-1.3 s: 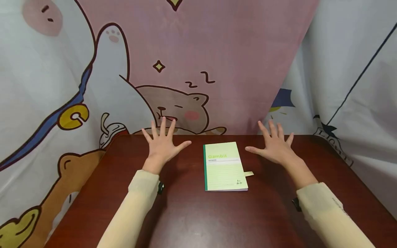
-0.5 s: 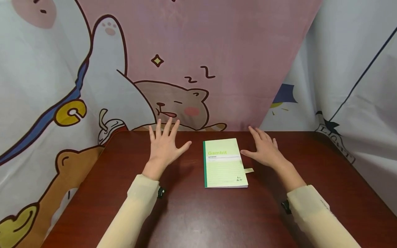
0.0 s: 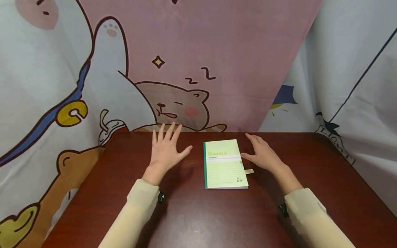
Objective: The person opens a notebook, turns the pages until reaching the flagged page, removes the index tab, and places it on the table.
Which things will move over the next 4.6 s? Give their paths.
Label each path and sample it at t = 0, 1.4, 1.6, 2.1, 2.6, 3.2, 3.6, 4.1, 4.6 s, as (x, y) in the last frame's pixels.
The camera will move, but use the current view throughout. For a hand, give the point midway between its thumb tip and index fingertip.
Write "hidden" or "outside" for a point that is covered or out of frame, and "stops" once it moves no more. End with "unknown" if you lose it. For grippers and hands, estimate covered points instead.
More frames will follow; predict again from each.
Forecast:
left hand: (190, 136) (197, 151) (197, 152) (198, 156) (203, 161) (207, 168) stops
right hand: (249, 144) (246, 151) (246, 152) (244, 154) stops

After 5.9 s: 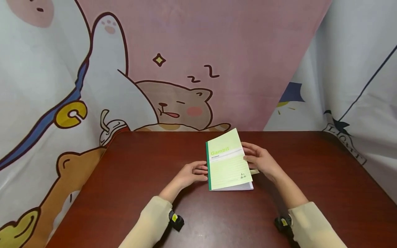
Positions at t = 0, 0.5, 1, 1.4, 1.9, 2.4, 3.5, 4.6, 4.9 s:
light green notebook: (228, 162) (228, 162) (226, 162) (225, 163) (223, 163) (222, 164) (219, 164) (217, 165) (215, 164)
left hand: (211, 170) (210, 168) (213, 171) (219, 173) (223, 173) (223, 173) (217, 171) (198, 161) (192, 161)
right hand: (247, 150) (246, 148) (241, 146) (240, 146) (236, 143) (232, 143) (229, 144) (234, 146) (236, 147)

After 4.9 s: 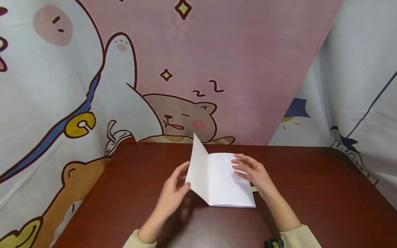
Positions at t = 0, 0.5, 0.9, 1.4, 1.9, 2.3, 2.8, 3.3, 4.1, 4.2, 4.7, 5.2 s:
light green notebook: (218, 177) (216, 178) (214, 177) (212, 178) stops
left hand: (195, 173) (186, 176) (181, 177) (177, 181) (175, 184) (175, 186) (175, 188) (175, 186) stops
right hand: (240, 160) (244, 160) (246, 159) (248, 159) (249, 158) (250, 158) (247, 160) stops

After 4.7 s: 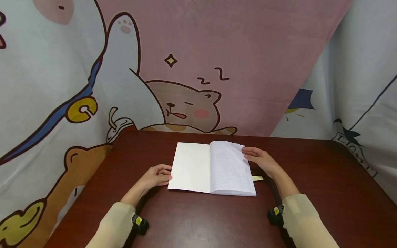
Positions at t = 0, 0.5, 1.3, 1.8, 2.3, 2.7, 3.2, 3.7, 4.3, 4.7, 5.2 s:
right hand: (248, 153) (247, 152) (248, 150) (248, 147) (249, 145) (248, 146) (246, 147) (244, 146) (239, 145) (235, 145) (230, 145)

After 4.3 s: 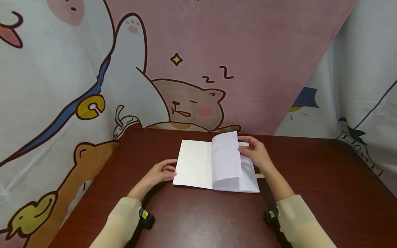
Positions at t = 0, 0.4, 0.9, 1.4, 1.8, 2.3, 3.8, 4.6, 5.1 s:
right hand: (243, 143) (239, 143) (234, 143) (228, 144) (225, 141) (225, 137) (238, 130) (246, 133) (247, 135)

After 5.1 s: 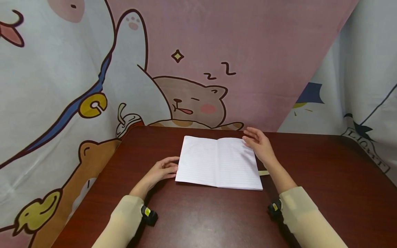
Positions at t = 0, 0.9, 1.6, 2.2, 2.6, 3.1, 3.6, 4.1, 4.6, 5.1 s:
right hand: (250, 132) (254, 137) (254, 144) (253, 150) (253, 151) (253, 151) (252, 150) (254, 144) (256, 145) (252, 144)

